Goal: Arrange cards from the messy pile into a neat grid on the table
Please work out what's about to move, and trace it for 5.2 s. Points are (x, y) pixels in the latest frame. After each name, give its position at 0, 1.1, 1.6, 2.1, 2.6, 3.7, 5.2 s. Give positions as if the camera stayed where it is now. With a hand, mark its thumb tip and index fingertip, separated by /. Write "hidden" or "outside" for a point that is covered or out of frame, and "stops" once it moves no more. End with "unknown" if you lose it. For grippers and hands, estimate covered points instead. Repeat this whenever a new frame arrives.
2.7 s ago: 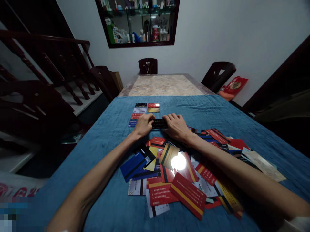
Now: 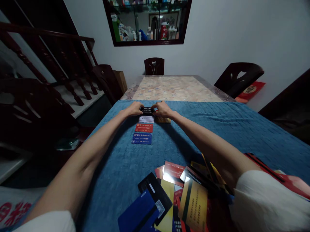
orange-gold card with black stripe: (193, 203) (193, 203) (193, 203) (193, 203) (193, 203) (191, 188) (195, 169)
left hand: (141, 113)/(144, 111) (141, 114)/(144, 114) (141, 114)/(144, 113) (144, 113)/(147, 109) (161, 132)/(163, 129) (187, 174)/(183, 175) (186, 171)/(183, 177)
right hand: (154, 113)/(151, 109) (155, 115)/(152, 113) (155, 115)/(152, 113) (161, 118)/(158, 115) (178, 138)/(174, 138) (199, 191)/(185, 177) (201, 165)/(195, 167)

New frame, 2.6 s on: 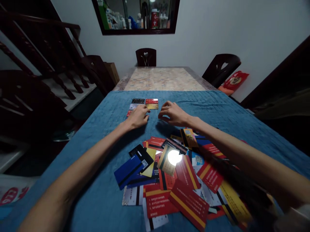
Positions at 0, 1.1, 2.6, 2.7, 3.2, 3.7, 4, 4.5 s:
orange-gold card with black stripe: (168, 159) (168, 151) (170, 137) (170, 137) (170, 134) (172, 129) (172, 133) (170, 129)
left hand: (148, 116)/(150, 114) (165, 142)/(163, 145) (163, 138)/(162, 145) (162, 136)/(161, 143) (160, 134)/(162, 141) (162, 132)/(168, 131) (168, 132)/(171, 130) (162, 127)/(165, 127)
right hand: (161, 119)/(159, 120) (173, 153)/(165, 146) (177, 137)/(172, 139) (177, 136)/(174, 139) (177, 134)/(175, 136) (179, 128)/(175, 127) (175, 131)/(169, 129) (176, 131)/(172, 130)

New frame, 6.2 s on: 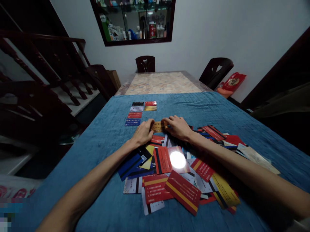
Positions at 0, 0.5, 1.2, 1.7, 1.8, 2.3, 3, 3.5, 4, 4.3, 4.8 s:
orange-gold card with black stripe: (157, 126) (157, 125) (154, 117) (151, 110) stops
left hand: (152, 131)/(155, 124) (152, 131)/(154, 123) (149, 123)/(150, 116) (146, 114)/(147, 110) (145, 113)/(146, 108) (146, 110)/(147, 108) (146, 111)/(147, 111) (146, 111)/(148, 112) (147, 110)/(146, 113) (146, 109)/(147, 111) (157, 118)/(160, 117)
right hand: (166, 127)/(162, 122) (165, 130)/(162, 121) (162, 122)/(159, 117) (157, 114)/(156, 110) (156, 113)/(155, 108) (156, 110)/(155, 106) (156, 111)/(155, 109) (156, 110)/(155, 110) (156, 110)/(155, 110) (157, 110)/(155, 108) (168, 112)/(164, 112)

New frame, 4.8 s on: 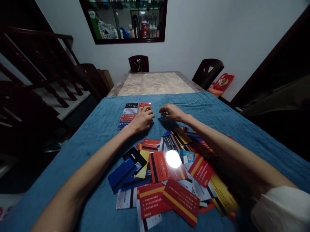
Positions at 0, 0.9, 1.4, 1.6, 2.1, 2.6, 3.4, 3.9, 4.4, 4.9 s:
yellow-gold card with black stripe: (182, 135) (181, 133) (180, 132) (181, 131) (183, 135) (177, 130) (170, 126) (167, 124) stops
left hand: (152, 121)/(155, 119) (168, 138)/(177, 138) (167, 136)/(175, 135) (167, 135)/(177, 132) (172, 132)/(179, 129) (168, 127)/(172, 128) (159, 124)/(165, 122) (159, 128)/(163, 122) (160, 130)/(162, 122) (160, 130)/(162, 121)
right hand: (163, 114)/(159, 114) (177, 133)/(173, 130) (177, 127)/(176, 125) (180, 123)/(178, 124) (174, 124)/(174, 127) (174, 124)/(171, 125) (176, 124)/(169, 121) (174, 122)/(169, 120) (173, 127)/(168, 118) (173, 127)/(168, 118)

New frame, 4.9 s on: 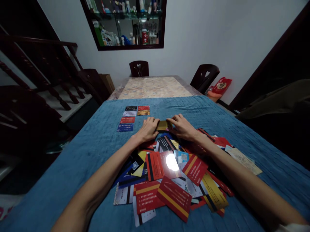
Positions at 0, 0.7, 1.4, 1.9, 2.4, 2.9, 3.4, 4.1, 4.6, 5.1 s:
yellow-gold card with black stripe: (163, 125) (161, 114) (157, 108) stops
left hand: (157, 132)/(159, 124) (155, 120)/(157, 113) (152, 112)/(153, 108) (151, 110)/(151, 109) (151, 111)/(152, 111) (152, 110)/(154, 109) (155, 112)/(158, 109) (176, 129)/(180, 126) (191, 148)/(192, 145) (191, 146)/(189, 144)
right hand: (170, 129)/(165, 121) (167, 120)/(164, 111) (161, 111)/(160, 108) (160, 110)/(159, 108) (159, 110)/(159, 108) (160, 109)/(159, 107) (169, 110)/(166, 107) (193, 128)/(189, 128) (198, 145)/(192, 138) (195, 146)/(188, 137)

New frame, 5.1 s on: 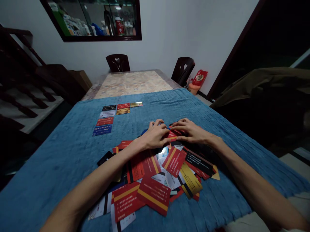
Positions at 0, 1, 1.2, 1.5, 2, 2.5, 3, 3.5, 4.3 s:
red card with gold text: (172, 136) (170, 129) (170, 129) (169, 129) (169, 128) (165, 125) (164, 124) (160, 121) (141, 118)
left hand: (170, 141)/(169, 138) (162, 128)/(167, 129) (160, 128)/(167, 128) (159, 129)/(167, 128) (158, 129)/(165, 127) (156, 124)/(160, 123) (155, 123)/(160, 123) (150, 122)/(156, 119) (134, 125)/(138, 114)
right hand: (174, 140)/(168, 131) (179, 129)/(172, 128) (179, 129)/(171, 128) (180, 129)/(172, 127) (179, 128)/(172, 125) (172, 129)/(169, 119) (171, 127)/(167, 118) (167, 123)/(163, 115) (149, 121)/(143, 112)

